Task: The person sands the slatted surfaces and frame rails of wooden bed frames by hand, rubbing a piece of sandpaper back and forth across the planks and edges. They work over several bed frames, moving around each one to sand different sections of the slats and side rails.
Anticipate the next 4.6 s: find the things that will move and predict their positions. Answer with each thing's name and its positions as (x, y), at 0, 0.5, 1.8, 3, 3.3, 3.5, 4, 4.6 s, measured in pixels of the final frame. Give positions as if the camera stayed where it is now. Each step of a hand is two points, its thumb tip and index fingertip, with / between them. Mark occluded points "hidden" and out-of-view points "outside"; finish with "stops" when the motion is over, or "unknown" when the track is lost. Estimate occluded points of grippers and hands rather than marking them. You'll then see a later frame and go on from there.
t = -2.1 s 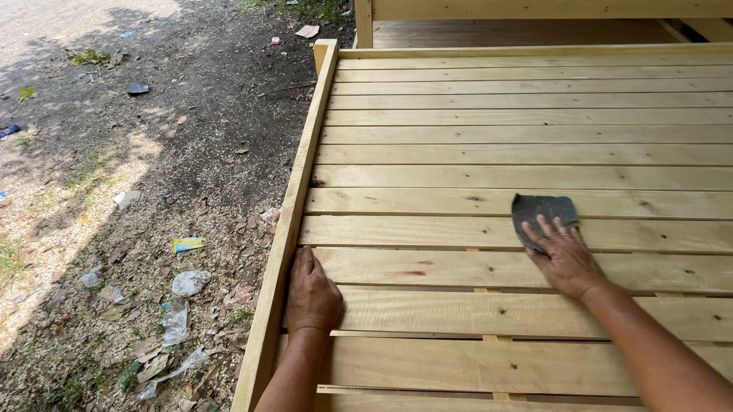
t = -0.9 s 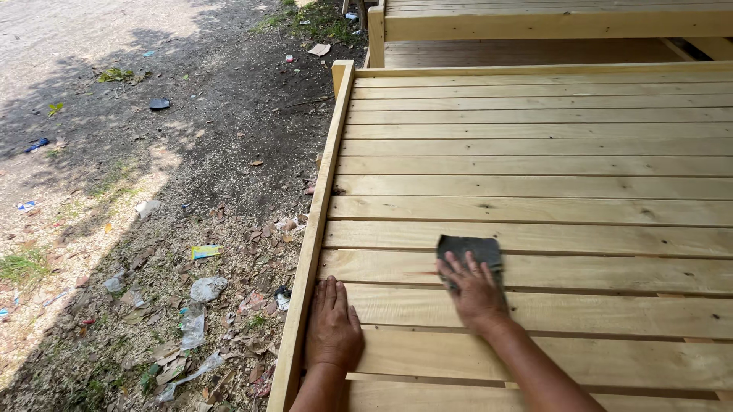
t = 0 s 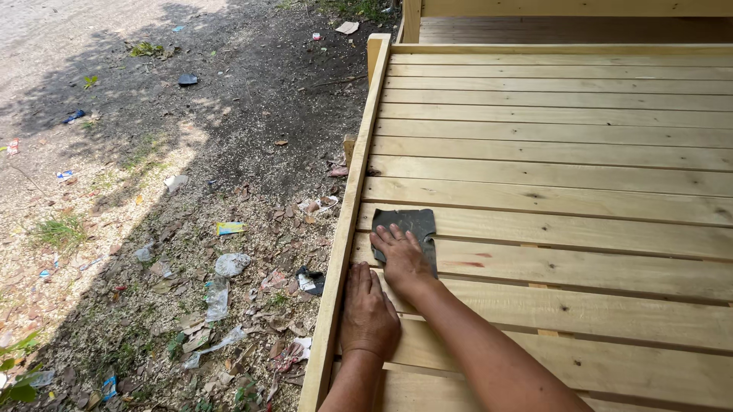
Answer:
dark gray sandpaper sheet: (404, 238) (393, 222) (410, 260) (516, 265) (544, 278) (426, 261) (539, 269) (509, 267)
left hand: (382, 293)/(369, 269) (381, 294)/(368, 268) (372, 282)/(356, 251) (376, 276)/(355, 247) (380, 281)/(364, 249) (377, 279)/(368, 250) (383, 283)/(361, 255) (385, 286)/(366, 261)
right hand: (394, 254)/(367, 229) (383, 247)/(359, 218) (395, 288)/(371, 261) (495, 289)/(483, 263) (503, 288)/(500, 262) (406, 283)/(392, 258) (497, 276)/(499, 246) (474, 278)/(472, 246)

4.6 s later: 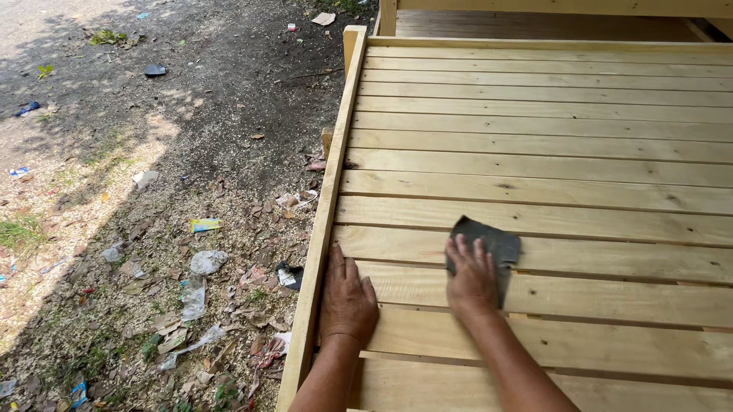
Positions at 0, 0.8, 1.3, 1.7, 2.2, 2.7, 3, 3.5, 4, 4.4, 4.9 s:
dark gray sandpaper sheet: (483, 256) (439, 250) (557, 260) (667, 267) (622, 266) (713, 276) (711, 290) (687, 294) (658, 290) (639, 284) (632, 283)
left hand: (365, 279)/(346, 254) (356, 275)/(342, 252) (360, 272)/(338, 248) (441, 274)/(416, 243) (466, 268)/(444, 235) (466, 270)/(443, 237) (466, 269)/(443, 235) (467, 270)/(444, 237) (468, 269)/(445, 236) (470, 269)/(446, 236) (476, 271)/(447, 235)
right hand: (451, 268)/(449, 237) (422, 272)/(407, 244) (520, 266)/(516, 237) (621, 262)/(616, 233) (585, 270)/(576, 245) (660, 267)/(660, 240) (657, 281)/(657, 249) (638, 294)/(637, 257) (612, 294)/(609, 261) (599, 285)/(596, 253) (591, 288)/(587, 255)

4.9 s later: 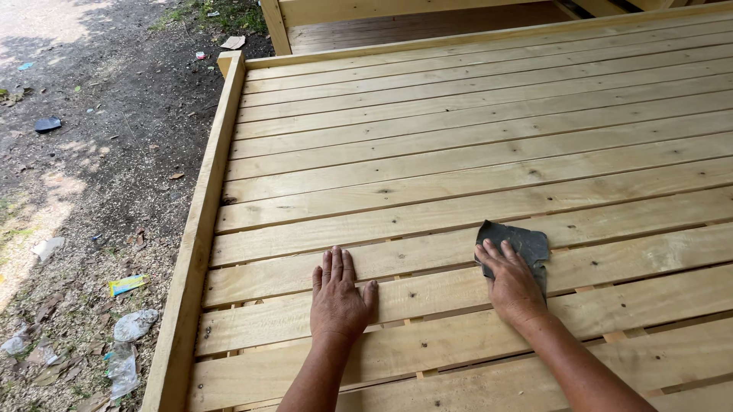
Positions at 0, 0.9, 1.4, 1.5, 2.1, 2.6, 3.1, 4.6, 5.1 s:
dark gray sandpaper sheet: (513, 256) (477, 256) (449, 239) (446, 237) (507, 231) (401, 240) (401, 223) (430, 227) (416, 202)
right hand: (482, 269)/(473, 238) (451, 275)/(441, 245) (424, 260)/(417, 234) (417, 257)/(410, 231) (475, 239)/(466, 215) (380, 260)/(366, 241) (379, 237)/(372, 215) (409, 248)/(397, 220) (391, 216)/(381, 195)

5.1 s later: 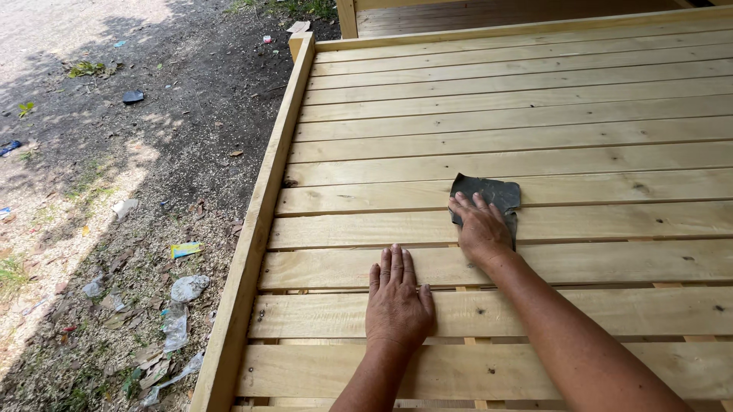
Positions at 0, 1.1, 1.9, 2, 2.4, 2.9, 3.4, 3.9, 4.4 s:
dark gray sandpaper sheet: (486, 206) (470, 234) (426, 268) (432, 277) (401, 245) (421, 292) (470, 311) (448, 309) (373, 311)
left hand: (425, 284)/(400, 251) (402, 286)/(380, 253) (415, 285)/(389, 235) (422, 285)/(408, 244) (386, 253)/(384, 245) (431, 310)/(436, 297) (495, 348)/(499, 309) (473, 334)/(474, 301) (403, 335)/(399, 301)
right hand: (456, 218)/(447, 194) (442, 249)/(435, 228) (435, 285)/(428, 280) (444, 278)/(438, 276) (500, 284)/(506, 266) (546, 346)/(567, 319) (538, 343)/(556, 308) (534, 338)/(555, 304) (533, 336)/(554, 302)

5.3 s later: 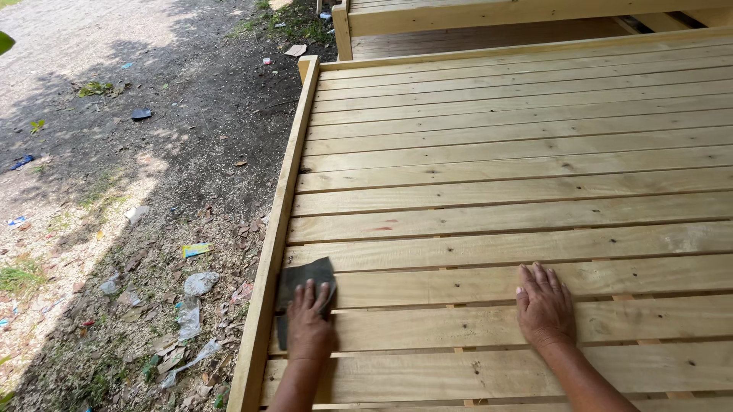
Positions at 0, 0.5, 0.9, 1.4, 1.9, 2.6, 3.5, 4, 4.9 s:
dark gray sandpaper sheet: (305, 294) (370, 292) (414, 285) (336, 279) (543, 262) (517, 261) (527, 255) (520, 250) (548, 248)
left hand: (332, 313)/(327, 281) (390, 307)/(389, 283) (443, 300)/(435, 275) (364, 284)/(359, 266) (567, 291)/(575, 267) (537, 282)/(543, 264) (543, 278)/(558, 268) (535, 265)/(547, 260) (559, 268)/(583, 270)
right hand: (516, 281)/(521, 255) (554, 314)/(568, 286) (554, 318)/(568, 293) (551, 328)/(565, 301) (551, 328)/(563, 303) (557, 330)/(567, 302) (609, 330)/(634, 307) stops

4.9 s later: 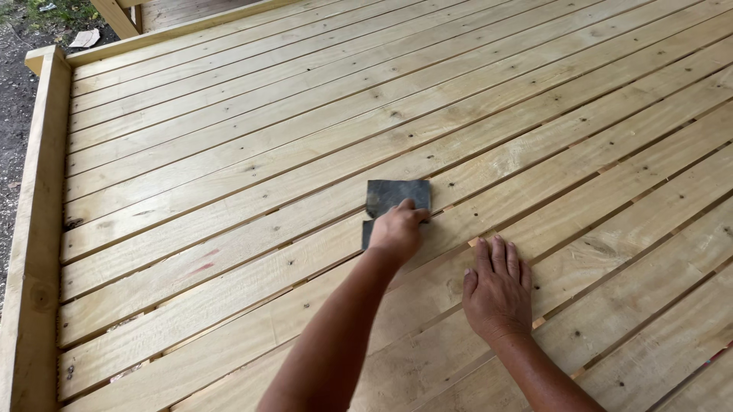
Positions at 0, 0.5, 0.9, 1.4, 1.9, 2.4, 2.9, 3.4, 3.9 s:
dark gray sandpaper sheet: (396, 207) (321, 239) (347, 192) (362, 187) (392, 182) (394, 184) (296, 236) (411, 206) (212, 286)
left hand: (411, 224)/(432, 217) (338, 256)/(347, 248) (362, 207)/(375, 199) (375, 202)/(390, 197) (402, 199)/(414, 193) (415, 206)/(426, 194) (327, 245)/(331, 216) (434, 225)/(434, 189) (253, 274)/(236, 252)

